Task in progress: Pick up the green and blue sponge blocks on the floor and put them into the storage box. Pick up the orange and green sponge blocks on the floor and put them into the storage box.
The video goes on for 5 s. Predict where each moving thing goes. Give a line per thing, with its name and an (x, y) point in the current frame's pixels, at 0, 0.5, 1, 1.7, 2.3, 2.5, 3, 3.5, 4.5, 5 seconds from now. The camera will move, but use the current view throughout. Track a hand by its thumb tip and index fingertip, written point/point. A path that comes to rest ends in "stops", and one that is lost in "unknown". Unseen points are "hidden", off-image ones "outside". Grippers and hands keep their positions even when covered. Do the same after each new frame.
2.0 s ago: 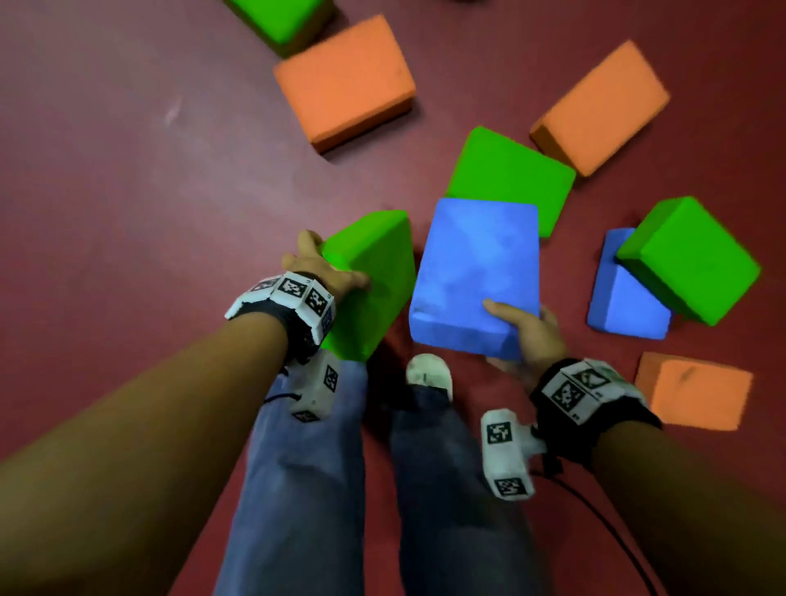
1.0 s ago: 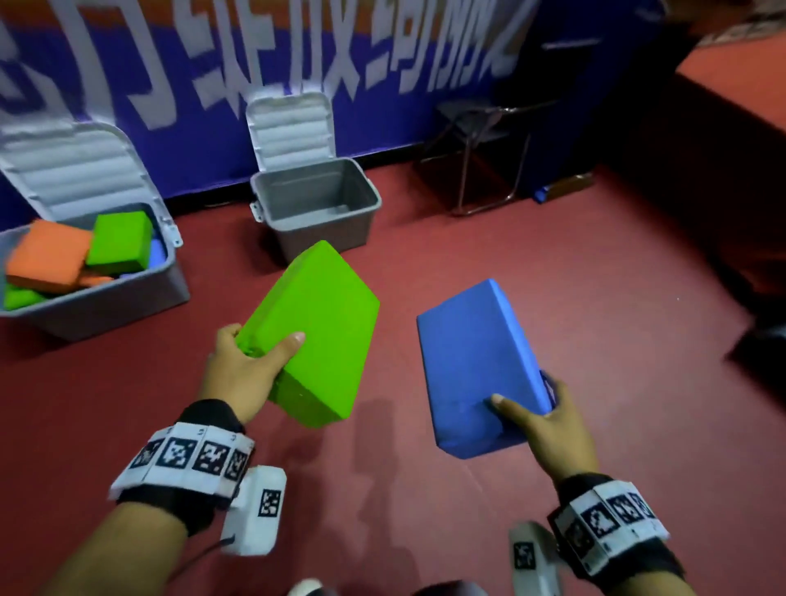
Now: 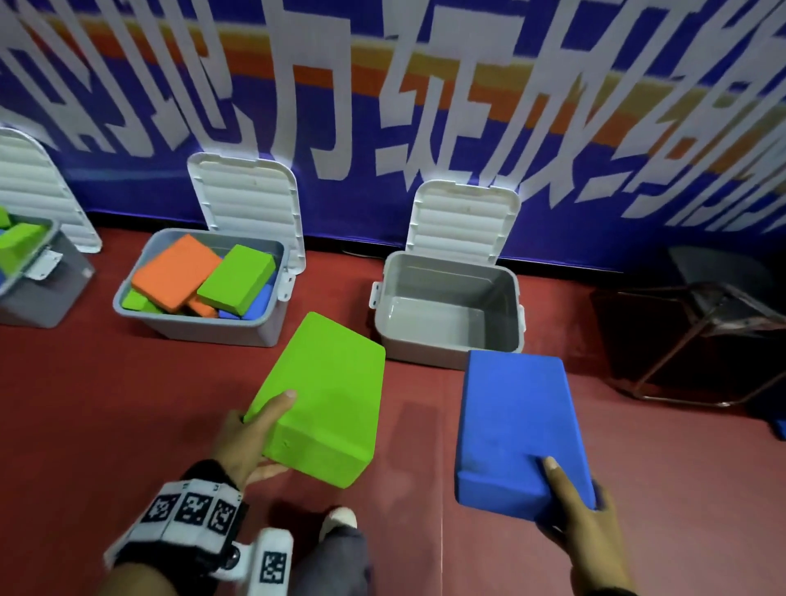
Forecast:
green sponge block: (322, 397) (421, 297) (421, 288) (401, 310) (407, 277) (407, 289) (403, 280) stops
blue sponge block: (521, 433) (526, 299) (470, 276) (425, 289) (422, 289) (426, 284) stops
left hand: (294, 391)/(283, 400) (418, 286)/(401, 280) (431, 267)/(406, 269) (410, 293)/(391, 289) (413, 272)/(400, 262) (406, 277)/(401, 266) (399, 280)/(396, 274) (365, 304)/(353, 308) outside unknown
right hand: (541, 468)/(558, 460) (539, 297)/(553, 308) (473, 262)/(488, 265) (421, 281)/(432, 276) (418, 272)/(434, 267) (423, 282)/(435, 276) (422, 279)/(426, 278) (373, 277)/(370, 279) outside outside

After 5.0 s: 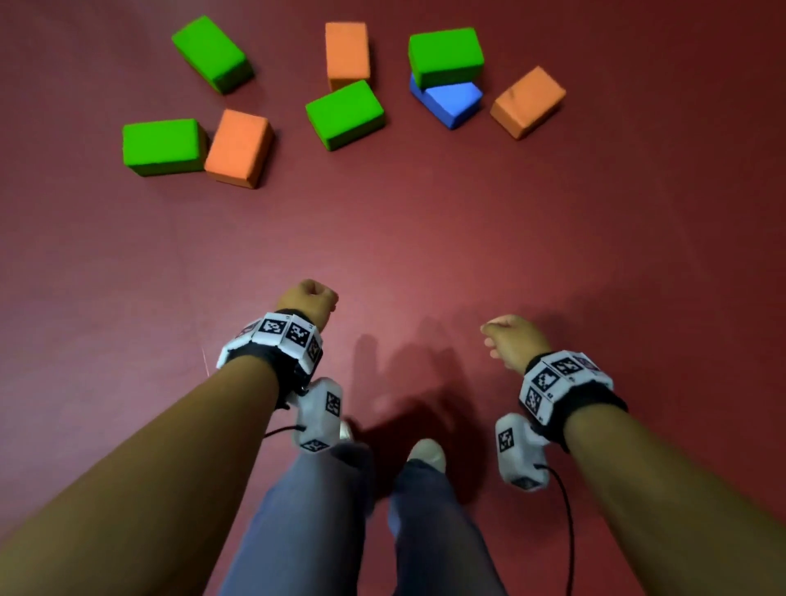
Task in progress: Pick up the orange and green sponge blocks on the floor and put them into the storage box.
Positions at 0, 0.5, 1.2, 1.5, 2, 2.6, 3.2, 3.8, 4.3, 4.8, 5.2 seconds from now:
orange sponge block: (239, 147) (239, 147) (239, 147) (248, 148) (256, 158) (297, 95) (348, 51) hidden hidden hidden hidden
green sponge block: (345, 114) (345, 114) (345, 114) (347, 110) (366, 124) (351, 102) (384, 183) hidden hidden hidden hidden
left hand: (331, 295)/(335, 302) (225, 162)/(223, 161) (233, 103)/(225, 99) (237, 127)/(226, 104) (254, 128)/(234, 106) (279, 79)/(272, 57) outside unknown
right hand: (482, 327)/(484, 344) (336, 146)/(352, 150) (319, 95)/(319, 83) (321, 115)/(310, 100) (323, 119)/(318, 99) (336, 83)/(369, 79) (332, 101)/(348, 192) unknown

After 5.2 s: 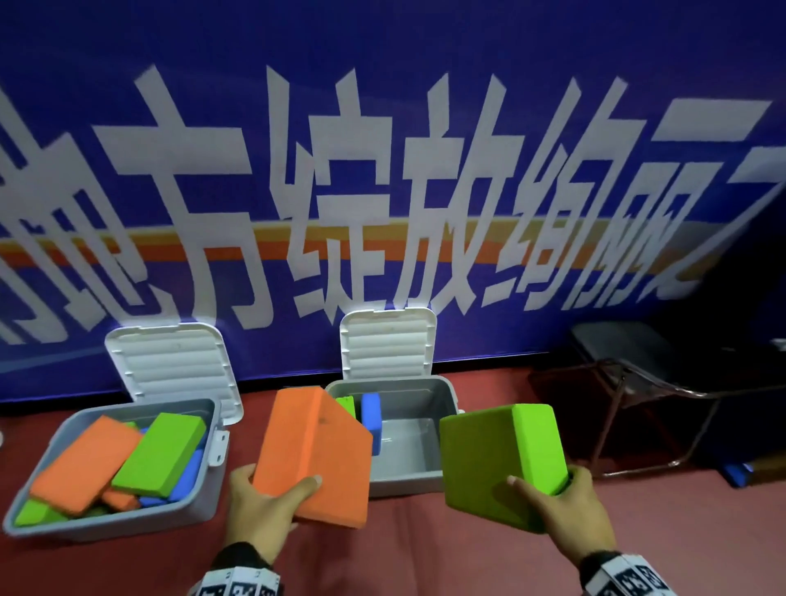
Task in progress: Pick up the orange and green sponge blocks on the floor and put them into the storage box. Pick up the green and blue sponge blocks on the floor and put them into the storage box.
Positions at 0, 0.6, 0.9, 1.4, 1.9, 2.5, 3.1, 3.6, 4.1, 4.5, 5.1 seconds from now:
orange sponge block: (314, 455) (359, 377) (383, 391) (391, 404) (392, 410) stops
green sponge block: (504, 465) (440, 385) (432, 391) (426, 404) (419, 415) (421, 408) stops
left hand: (323, 481)/(272, 463) (363, 391)/(338, 380) (391, 390)/(367, 390) (402, 412)/(382, 410) (392, 423)/(388, 415) (362, 418)/(358, 410) (266, 521)/(261, 519) outside outside unknown
right hand: (508, 480)/(552, 473) (434, 392)/(464, 389) (423, 394)/(448, 394) (420, 408)/(441, 406) (431, 416)/(434, 405) (395, 415)/(395, 411) (303, 472)/(303, 473) outside outside unknown

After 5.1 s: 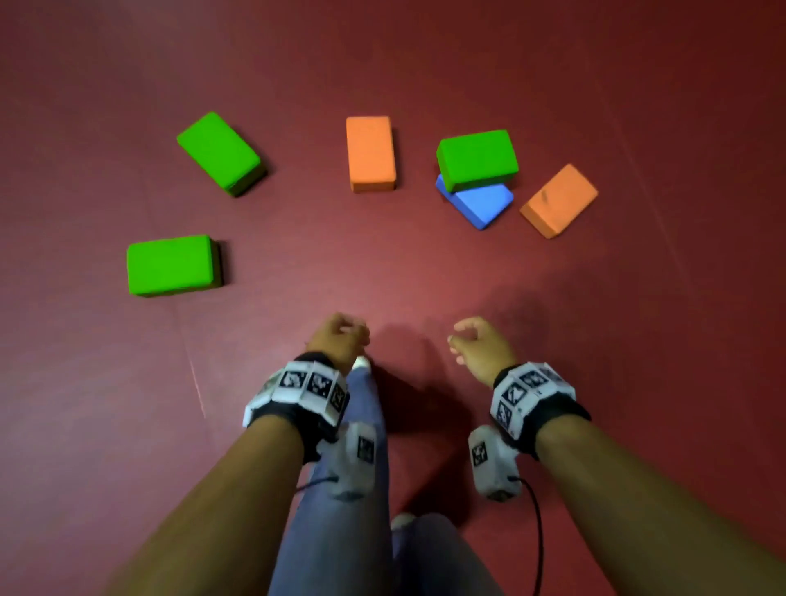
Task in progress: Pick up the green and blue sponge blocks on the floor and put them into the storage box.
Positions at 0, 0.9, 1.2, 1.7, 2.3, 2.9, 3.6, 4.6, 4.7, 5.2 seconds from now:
green sponge block: (478, 160) (478, 160) (478, 160) (478, 168) (502, 141) (651, 138) hidden hidden hidden hidden
blue sponge block: (478, 202) (478, 202) (478, 202) (481, 216) (502, 218) (600, 260) hidden hidden hidden hidden
left hand: (361, 334)/(366, 332) (469, 111)/(460, 111) (469, 120)/(460, 113) (444, 167)/(438, 155) (489, 137)/(473, 125) (689, 97)/(687, 107) unknown
right hand: (445, 338)/(450, 332) (518, 177)/(525, 180) (510, 182)/(518, 182) (490, 209)/(504, 202) (501, 213)/(528, 239) (599, 254)/(640, 314) unknown

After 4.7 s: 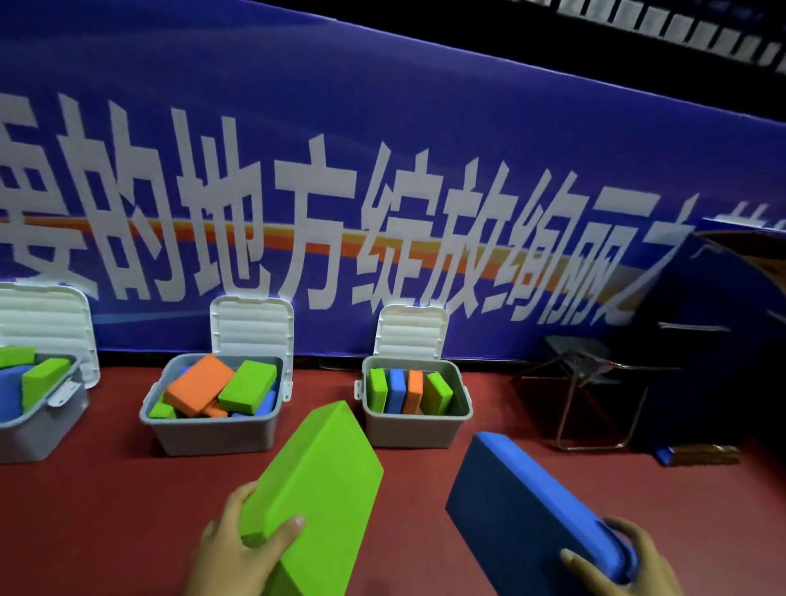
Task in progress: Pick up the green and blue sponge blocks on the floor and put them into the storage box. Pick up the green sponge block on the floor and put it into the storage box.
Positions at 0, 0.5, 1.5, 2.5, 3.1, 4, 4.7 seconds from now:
green sponge block: (316, 498) (371, 377) (386, 359) (383, 378) (383, 386) (390, 389) (390, 389)
blue sponge block: (534, 519) (496, 406) (416, 360) (404, 385) (400, 396) (404, 403) (404, 403)
left hand: (301, 527)/(269, 486) (372, 366)/(348, 362) (390, 353)/(375, 355) (393, 377)/(379, 375) (389, 388)/(388, 390) (398, 364)/(398, 364) (467, 430)/(469, 434)
right hand: (551, 573)/(589, 526) (506, 409)/(527, 400) (416, 358)/(426, 357) (400, 379)/(411, 380) (404, 404)/(403, 394) (418, 384)/(418, 385) (472, 503)/(475, 507)

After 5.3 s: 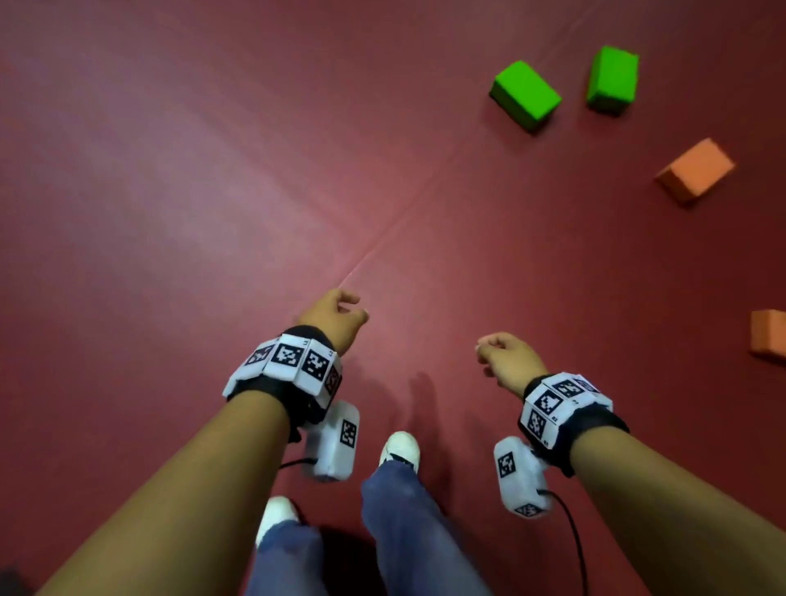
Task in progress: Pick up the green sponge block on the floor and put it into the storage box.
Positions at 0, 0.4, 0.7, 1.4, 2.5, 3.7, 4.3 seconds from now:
green sponge block: (526, 95) (526, 95) (526, 95) (526, 95) (527, 92) outside hidden
green sponge block: (613, 79) (613, 79) (613, 79) (613, 79) (605, 98) outside outside
left hand: (365, 310)/(360, 302) (464, 205)/(461, 208) (500, 135)/(499, 135) (578, 44)/(578, 42) (515, 91)/(496, 77) outside unknown
right hand: (476, 347)/(473, 352) (570, 260)/(568, 259) (582, 170)/(583, 169) (673, 77)/(668, 83) (608, 102)/(618, 127) outside outside

